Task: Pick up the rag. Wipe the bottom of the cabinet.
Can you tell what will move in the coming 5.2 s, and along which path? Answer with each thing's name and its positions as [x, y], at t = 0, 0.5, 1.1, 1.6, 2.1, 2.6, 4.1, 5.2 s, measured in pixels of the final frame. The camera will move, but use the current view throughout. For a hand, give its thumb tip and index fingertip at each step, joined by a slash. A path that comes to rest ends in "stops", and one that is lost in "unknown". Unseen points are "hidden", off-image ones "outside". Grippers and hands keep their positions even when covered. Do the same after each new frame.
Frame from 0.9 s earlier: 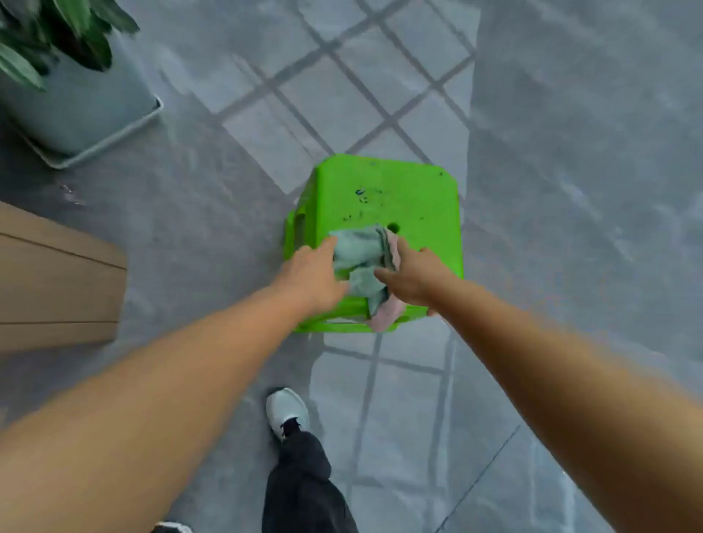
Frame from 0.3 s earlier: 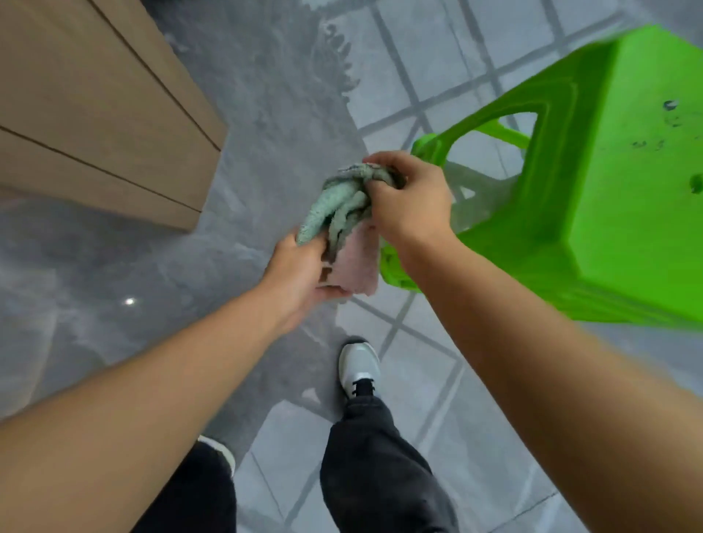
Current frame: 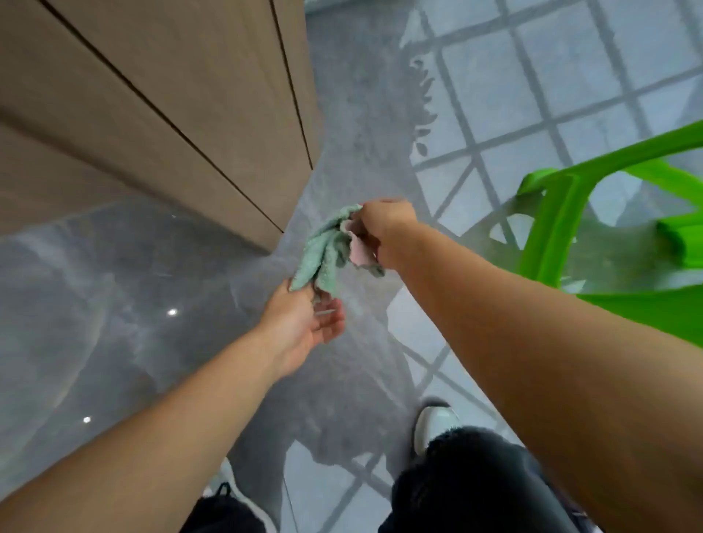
green and pink rag: [334, 249] [309, 225] [300, 254] [333, 187] [343, 188] [286, 297] [141, 233] [193, 257]
left hand: [317, 289]/[326, 285] [312, 297]/[251, 264] [308, 299]/[250, 262] [306, 300]/[249, 264] [306, 300]/[247, 264] [240, 343]/[203, 331] [226, 357]/[205, 340] [226, 356]/[205, 339]
right hand: [357, 224]/[353, 217] [284, 254]/[311, 199] [276, 266]/[299, 223] [312, 197]/[337, 162] [330, 204]/[337, 164] [276, 311]/[277, 266] [137, 248]/[124, 220] [199, 276]/[184, 249]

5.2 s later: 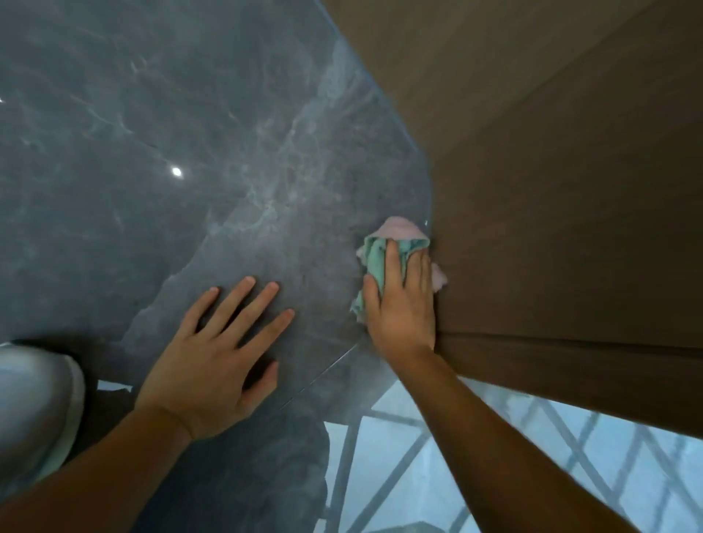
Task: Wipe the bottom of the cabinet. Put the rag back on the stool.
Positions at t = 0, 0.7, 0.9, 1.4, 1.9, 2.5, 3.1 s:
green and pink rag: [395, 262] [389, 298] [408, 397] [502, 490] outside hidden hidden
left hand: [272, 363]/[280, 312] [272, 361]/[282, 309] [269, 354]/[276, 302] [405, 407]/[360, 365] outside unknown
right hand: [373, 277]/[396, 245] [367, 315]/[387, 278] [414, 430]/[407, 390] [511, 482]/[485, 459] outside unknown

